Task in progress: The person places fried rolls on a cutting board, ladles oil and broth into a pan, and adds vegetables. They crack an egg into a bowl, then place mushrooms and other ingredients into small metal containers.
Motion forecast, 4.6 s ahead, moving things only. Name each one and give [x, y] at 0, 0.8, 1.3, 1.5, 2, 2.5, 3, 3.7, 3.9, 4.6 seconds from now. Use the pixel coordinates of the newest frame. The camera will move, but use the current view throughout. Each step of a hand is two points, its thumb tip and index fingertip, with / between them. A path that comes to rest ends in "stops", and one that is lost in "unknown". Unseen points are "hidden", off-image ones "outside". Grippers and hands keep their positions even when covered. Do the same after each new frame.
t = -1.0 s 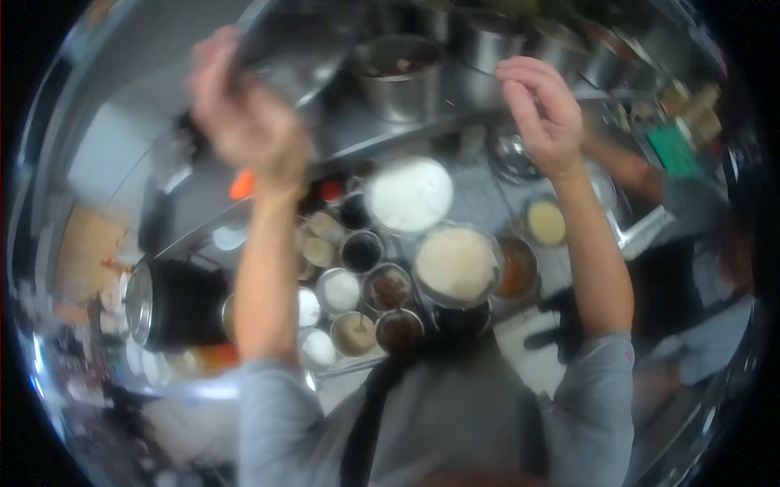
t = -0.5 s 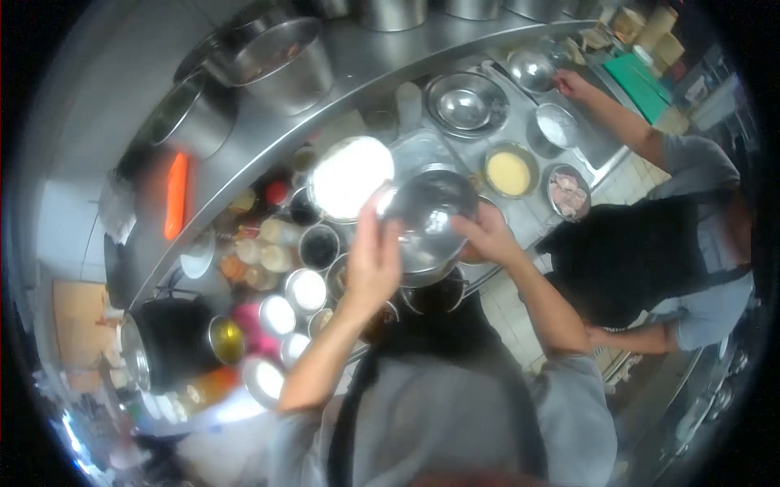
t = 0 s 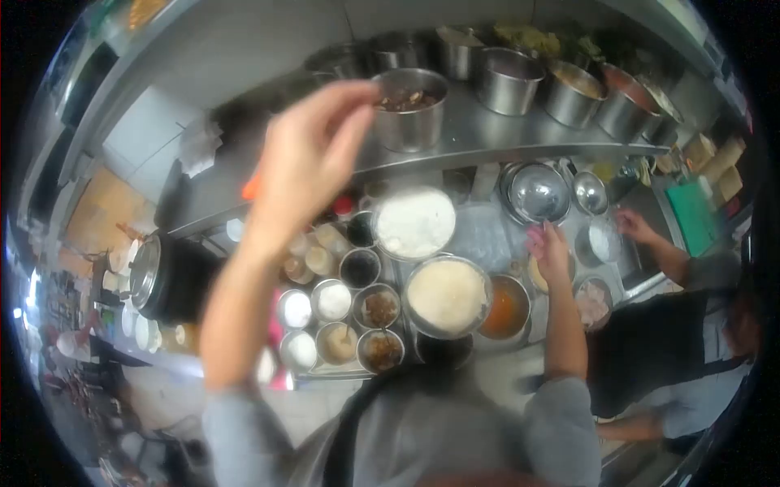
brown mushrooms: hidden hidden hidden hidden [353, 63] [403, 288] [430, 298] [478, 315] [447, 303] [313, 435]
left hand: [367, 121]/[368, 99] [420, 79]/[417, 74] [413, 60]/[418, 56] [375, 18]/[393, 22] [364, 61]/[384, 59] [408, 285]/[427, 287] [414, 271]/[449, 287] [480, 289]/[493, 315] [441, 277]/[461, 292] [285, 438]/[312, 423]
right hand: [544, 225]/[541, 226] [561, 329]/[562, 318] [533, 324]/[536, 312] [533, 328]/[536, 316] [515, 330]/[517, 318] [521, 362]/[522, 353] [505, 356]/[506, 345] [508, 379]/[509, 368] [508, 363]/[509, 351] [379, 327]/[370, 319]

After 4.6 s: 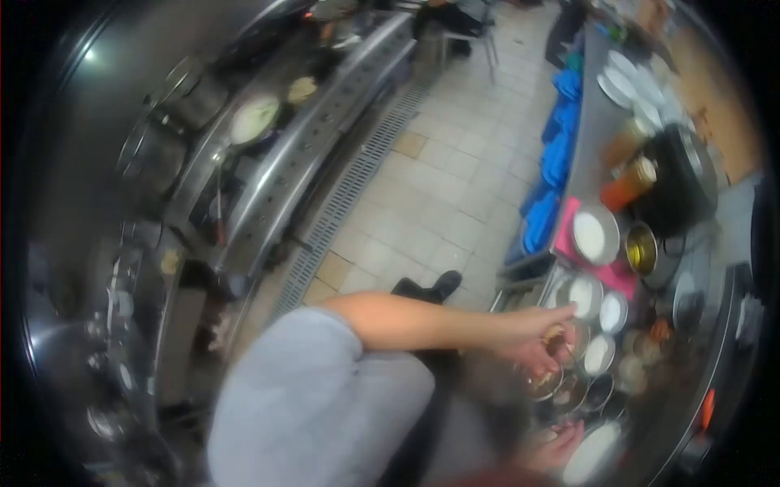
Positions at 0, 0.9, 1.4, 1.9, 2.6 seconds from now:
brown mushrooms: [556, 341] [373, 146] [512, 73] [582, 62] hidden
left hand: [572, 306]/[566, 349] [381, 147]/[385, 146] [521, 81]/[521, 79] [586, 70]/[585, 68] [615, 76]/[633, 94]
right hand: [572, 432]/[580, 422] [473, 220]/[475, 210] [561, 182]/[561, 177] [571, 156]/[571, 156] [534, 146]/[535, 158]

